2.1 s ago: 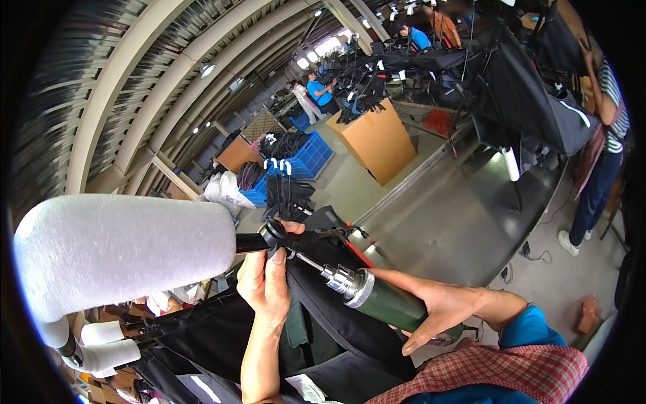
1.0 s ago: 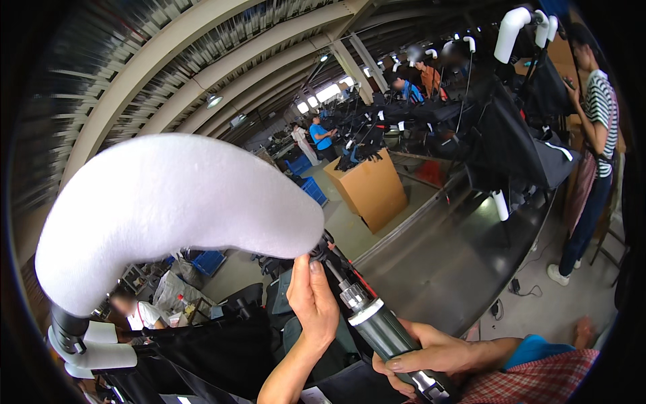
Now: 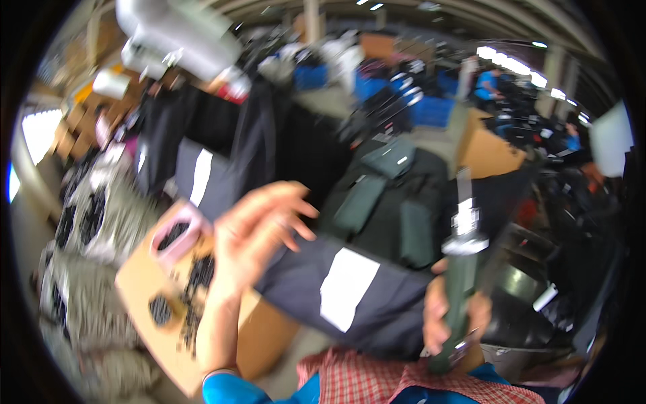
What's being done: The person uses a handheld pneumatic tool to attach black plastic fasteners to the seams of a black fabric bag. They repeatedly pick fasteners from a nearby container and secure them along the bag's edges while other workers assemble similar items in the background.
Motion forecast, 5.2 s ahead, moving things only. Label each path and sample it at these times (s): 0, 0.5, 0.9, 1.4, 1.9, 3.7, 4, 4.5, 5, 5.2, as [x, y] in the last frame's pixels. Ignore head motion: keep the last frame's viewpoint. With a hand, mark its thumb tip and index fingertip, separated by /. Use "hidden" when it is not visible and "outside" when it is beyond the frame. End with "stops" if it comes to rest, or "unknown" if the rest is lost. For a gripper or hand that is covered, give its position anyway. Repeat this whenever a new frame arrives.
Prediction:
green powered screwdriver: [460, 278] [413, 286] [396, 294] [458, 345] [473, 337] [531, 177] [535, 170] [535, 166] [535, 165] [533, 174]
black fabric stroller with foam-wrapped handle: [358, 207] [358, 207] [358, 207] [358, 207] [358, 207] [361, 208] [344, 213] stops
small black plastic fastener: hidden hidden hidden [431, 263] [468, 260] [564, 114] [566, 106] [561, 104] [559, 106] [551, 112]
left hand: [287, 212]/[297, 187] [221, 306]/[221, 301] [197, 284]/[198, 285] [427, 253]/[427, 253] [470, 250]/[461, 249] [509, 204]/[507, 174] [502, 187]/[496, 160] [500, 173]/[505, 161] [504, 184]/[498, 186] [501, 180]/[498, 177]
right hand: [478, 303]/[436, 263] [443, 285]/[395, 276] [427, 341]/[376, 294] [471, 390]/[442, 324] [468, 382]/[472, 312] [500, 190]/[522, 178] [515, 183]/[522, 172] [517, 183]/[522, 171] [520, 184]/[523, 173] [520, 194]/[520, 181]

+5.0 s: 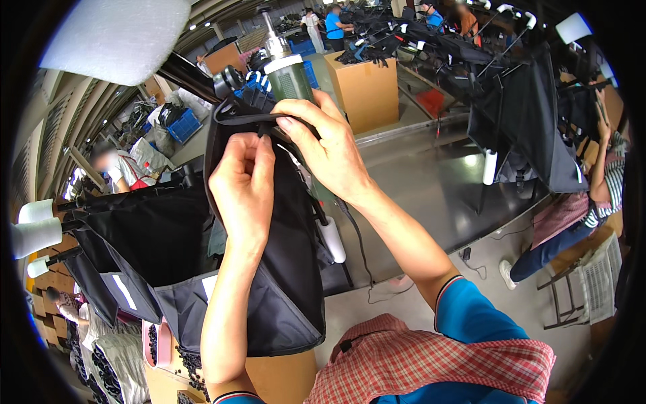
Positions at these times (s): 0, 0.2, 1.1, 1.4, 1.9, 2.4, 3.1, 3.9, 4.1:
green powered screwdriver: [291, 88] [288, 101] [291, 92] [353, 201] [340, 224] [322, 225] [343, 208] [227, 212] [227, 233]
black fabric stroller with foam-wrapped handle: [222, 247] [216, 246] [217, 238] [212, 240] [194, 244] [200, 235] [193, 248] [156, 234] [153, 216]
small black plastic fastener: [264, 9] [253, 27] [267, 12] [292, 104] [272, 137] hidden hidden hidden hidden
left hand: [266, 141]/[264, 147] [259, 140]/[256, 141] [259, 131]/[261, 108] [261, 132]/[265, 110] [263, 132]/[266, 108] [266, 131]/[271, 112] [352, 354]/[350, 343] [188, 294]/[189, 298] [188, 277]/[190, 277]
right hand: [286, 123]/[283, 108] [284, 136]/[280, 121] [272, 140]/[270, 104] [353, 269]/[351, 167] [344, 284]/[338, 184] [326, 274]/[325, 186] [331, 224]/[346, 197] [217, 225]/[234, 196] [218, 236]/[225, 212]

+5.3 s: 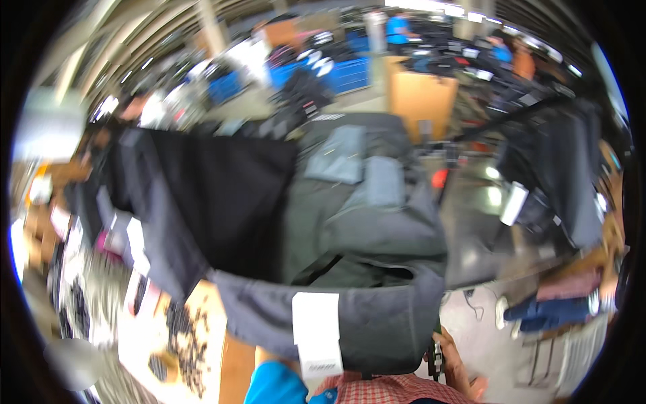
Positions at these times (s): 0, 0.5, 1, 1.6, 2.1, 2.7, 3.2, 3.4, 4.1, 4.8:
green powered screwdriver: [436, 359] [340, 372] [306, 376] [269, 376] [265, 383] [275, 396] outside outside [498, 344] [487, 334]
black fabric stroller with foam-wrapped handle: [318, 232] [293, 255] [293, 255] [293, 255] [293, 255] [293, 255] [293, 255] [293, 255] [293, 255] [330, 181]
small black plastic fastener: hidden hidden hidden hidden hidden [207, 325] [245, 344] [259, 349] [501, 276] [503, 262]
left hand: [300, 230]/[292, 222] [225, 315]/[227, 312] [182, 326]/[182, 324] [188, 316]/[188, 318] [202, 307]/[200, 308] [199, 320]/[206, 317] [239, 335]/[245, 336] [253, 338]/[256, 340] [534, 247]/[514, 218] [376, 263]/[367, 252]
right hand: [434, 335]/[429, 329] [343, 374]/[341, 368] [314, 370]/[305, 369] [272, 378]/[269, 368] [270, 389]/[270, 376] outside/[269, 372] outside/[304, 382] outside/[321, 383] [466, 388]/[516, 316] [471, 381]/[491, 308]

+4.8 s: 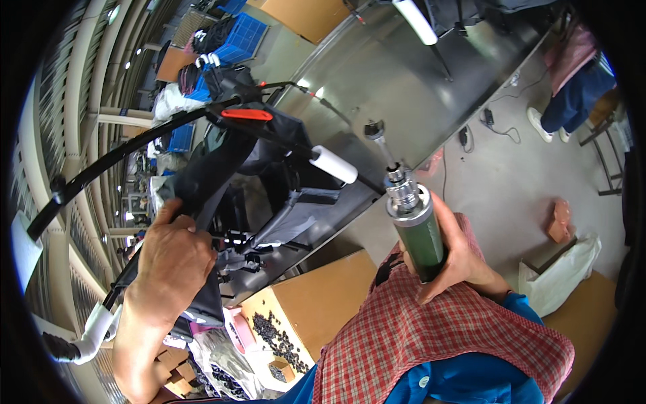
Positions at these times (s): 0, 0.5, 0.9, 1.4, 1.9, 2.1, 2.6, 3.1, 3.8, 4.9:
green powered screwdriver: [419, 232] [383, 247] [385, 274] [415, 268] [430, 249] [428, 241] [449, 229] [459, 298] [453, 285] [297, 216]
black fabric stroller with foam-wrapped handle: [212, 192] [208, 208] [221, 200] [245, 224] [228, 223] [222, 229] [224, 231] [223, 230] [237, 244] [243, 200]
small black plastic fastener: [374, 130] [358, 130] [380, 167] [435, 158] [446, 128] [441, 122] hidden hidden [476, 216] [272, 128]
left hand: [209, 257]/[200, 256] [227, 272]/[217, 252] [271, 265]/[263, 251] [333, 275]/[331, 268] [380, 248]/[378, 250] [388, 241]/[390, 231] [388, 222]/[391, 219] [413, 270]/[404, 278] [424, 302]/[420, 297] [302, 261]/[297, 251]
right hand: [417, 307]/[413, 191] [377, 310]/[387, 199] [371, 329]/[393, 231] [393, 329]/[428, 227] [407, 316]/[435, 213] [406, 317]/[436, 208] [435, 292]/[452, 199] [442, 341]/[474, 264] [443, 302]/[463, 258] [296, 232]/[284, 188]

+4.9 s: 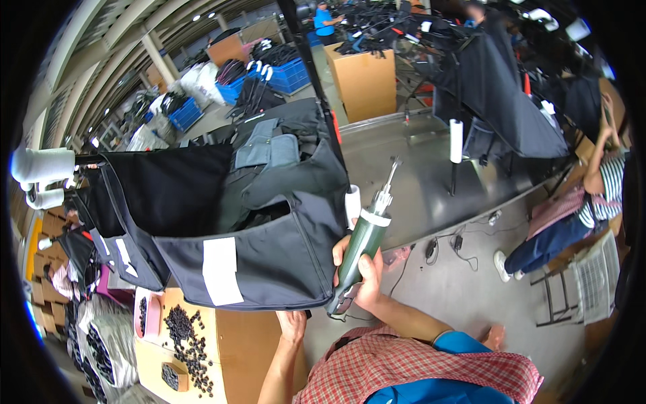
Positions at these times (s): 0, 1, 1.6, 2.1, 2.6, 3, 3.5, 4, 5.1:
green powered screwdriver: [363, 244] [331, 89] [325, 82] [347, 96] [362, 181] [340, 187] [347, 191] [371, 206] [434, 194]
black fabric stroller with foam-wrapped handle: [247, 207] [219, 156] [211, 149] [224, 148] [242, 175] [236, 185] [240, 195] [247, 200] [269, 194]
small black plastic fastener: [398, 162] hidden hidden hidden [405, 117] [362, 129] [374, 137] [403, 148] [478, 124]
left hand: [285, 297]/[281, 285] [278, 148]/[274, 151] [275, 154]/[272, 159] [299, 173]/[307, 169] [281, 183]/[295, 177] [271, 227]/[281, 222] [268, 240]/[277, 236] [269, 249]/[278, 247] [272, 152]/[280, 163]
right hand: [362, 257]/[358, 215] [345, 70]/[330, 43] [336, 66]/[322, 37] [360, 89]/[350, 56] [345, 184]/[357, 170] [320, 193]/[337, 176] [326, 203]/[342, 182] [355, 211]/[369, 195] [423, 204]/[422, 167]

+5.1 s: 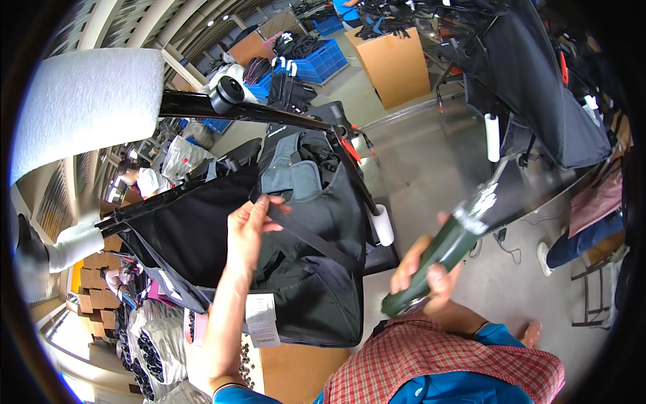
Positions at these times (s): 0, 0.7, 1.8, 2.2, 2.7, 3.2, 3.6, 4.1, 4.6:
green powered screwdriver: [446, 250] [359, 288] [402, 140] [323, 128] [306, 147] [369, 227] [357, 247] [313, 275] [308, 272]
black fabric stroller with foam-wrapped handle: [278, 247] [266, 246] [253, 219] [217, 222] [224, 258] [227, 244] [215, 250] [198, 260] [200, 256]
small black plastic fastener: [508, 157] [365, 213] [429, 5] outside outside [269, 133] [255, 139] [238, 144] hidden
left hand: [273, 205]/[286, 211] [281, 214]/[280, 213] [317, 97]/[317, 107] [200, 39]/[252, 41] [250, 130]/[239, 102] [243, 138]/[239, 101] [235, 133]/[231, 86] [223, 150]/[216, 103] [226, 144]/[228, 101]
right hand: [429, 270]/[437, 211] [344, 308]/[346, 272] [378, 160]/[389, 115] [305, 163]/[300, 93] [292, 182]/[286, 109] [361, 301]/[360, 175] [362, 324]/[336, 206] [311, 341]/[289, 254] [290, 320]/[289, 263]

